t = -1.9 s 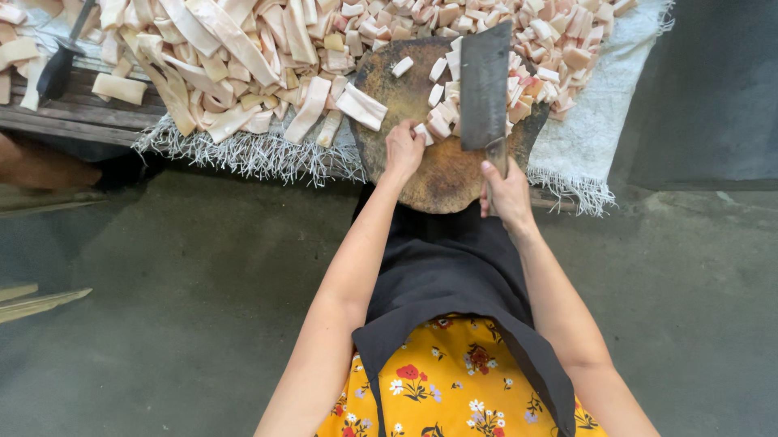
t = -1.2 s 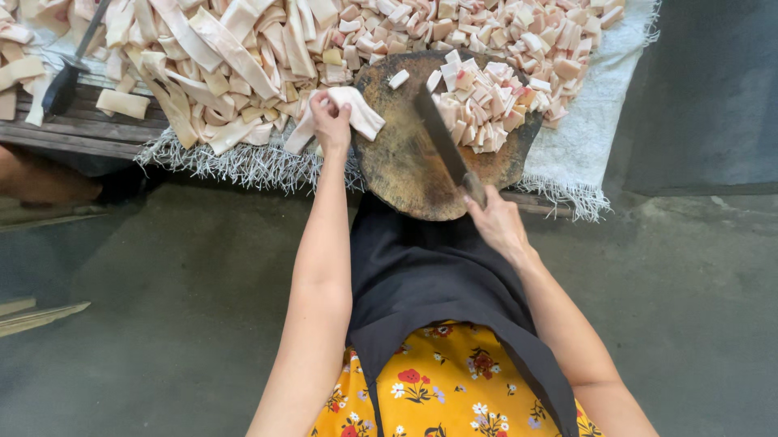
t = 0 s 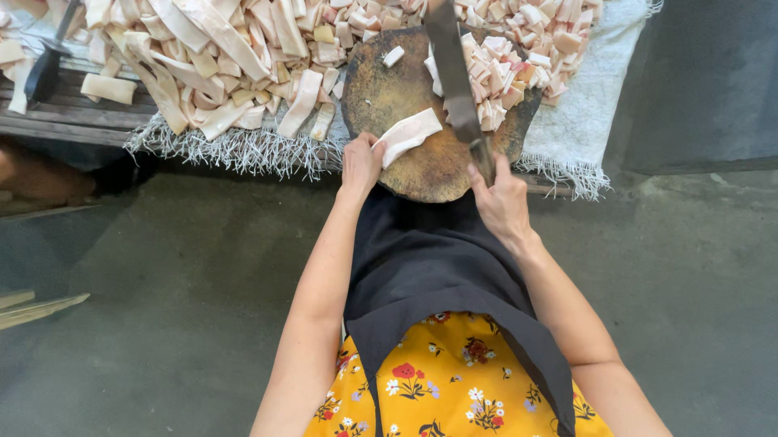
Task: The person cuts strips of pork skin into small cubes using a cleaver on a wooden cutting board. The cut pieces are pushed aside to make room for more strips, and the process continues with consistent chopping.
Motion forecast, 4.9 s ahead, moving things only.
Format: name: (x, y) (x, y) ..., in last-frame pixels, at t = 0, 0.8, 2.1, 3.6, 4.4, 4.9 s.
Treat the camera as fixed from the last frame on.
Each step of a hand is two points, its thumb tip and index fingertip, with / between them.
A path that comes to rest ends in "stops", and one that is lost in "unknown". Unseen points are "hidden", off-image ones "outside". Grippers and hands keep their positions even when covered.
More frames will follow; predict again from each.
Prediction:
steel cleaver: (457, 87) (456, 103) (431, 104) (438, 125) (415, 119) (448, 102)
left hand: (382, 142)/(376, 144) (382, 133)/(378, 128) (389, 129)/(386, 123) (383, 127)/(379, 122) (392, 125)/(387, 120) (398, 123)/(397, 115)
right hand: (473, 169)/(487, 157) (470, 165)/(482, 159) (444, 164)/(463, 158) (461, 188)/(471, 184) (441, 180)/(457, 172) (464, 169)/(476, 170)

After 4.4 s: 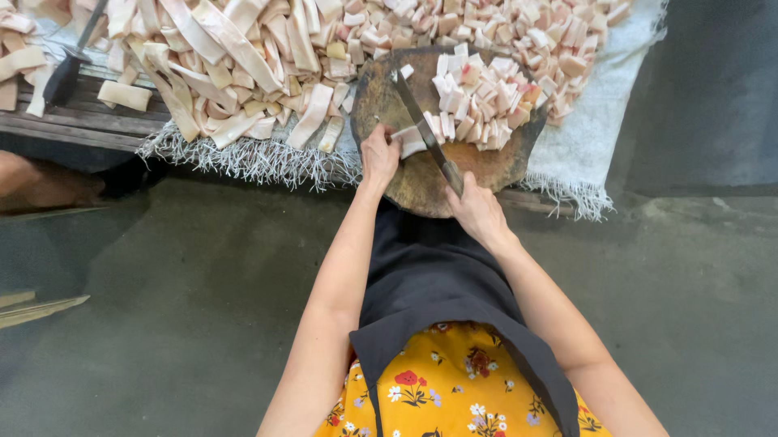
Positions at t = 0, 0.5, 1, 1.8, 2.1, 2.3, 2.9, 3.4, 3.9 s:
steel cleaver: (422, 125) (456, 109) (424, 126) (442, 122) (450, 75) (465, 80) (424, 106) (409, 122) (535, 85)
wide curved pork skin strip: (410, 141) (419, 131) (418, 137) (417, 132) (422, 137) (422, 137) (410, 135) (406, 139) (426, 130)
left hand: (398, 130)/(393, 125) (404, 128)/(403, 120) (403, 126)/(401, 122) (406, 131)/(402, 128) (412, 149)/(414, 157) (399, 140)/(395, 137) (406, 151)/(390, 118) (399, 143)/(392, 128) (437, 154)/(403, 112)
right hand: (446, 186)/(462, 179) (470, 176)/(481, 177) (447, 185)/(466, 178) (458, 185)/(468, 186) (461, 165)/(475, 155) (462, 174)/(481, 160) (453, 185)/(465, 171) (437, 181)/(454, 173) (517, 171)/(526, 168)

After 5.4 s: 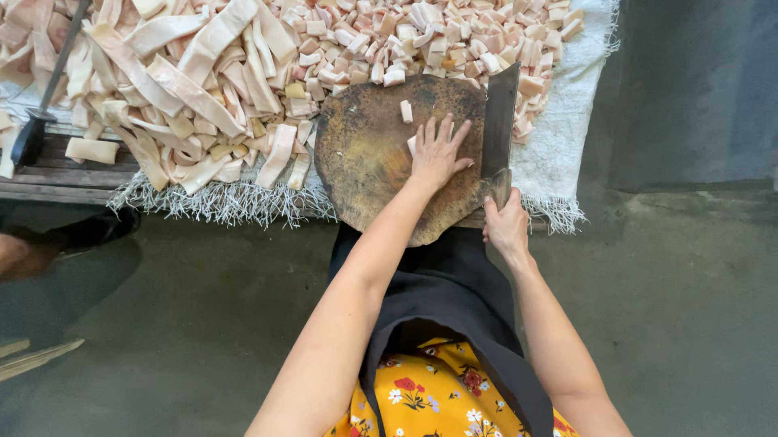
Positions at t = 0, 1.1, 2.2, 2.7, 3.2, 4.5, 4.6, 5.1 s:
steel cleaver: (498, 131) (495, 128) (491, 128) (477, 116) (455, 134) (424, 124) (431, 102) (413, 134)
straight pork skin strip: (276, 155) (276, 155) (276, 155) (279, 155) (384, 137) (385, 165) stops
left hand: (469, 163)/(461, 121) (417, 166)/(414, 160) (352, 88)/(322, 63) (294, 174)/(279, 172) (378, 150)/(379, 146) (373, 168)/(365, 165) stops
right hand: (487, 197)/(498, 195) (486, 195)/(498, 192) (483, 195)/(496, 192) (480, 189)/(490, 188) (466, 196)/(482, 188) (441, 190)/(450, 184) (446, 185)/(457, 175) (436, 192)/(451, 189)

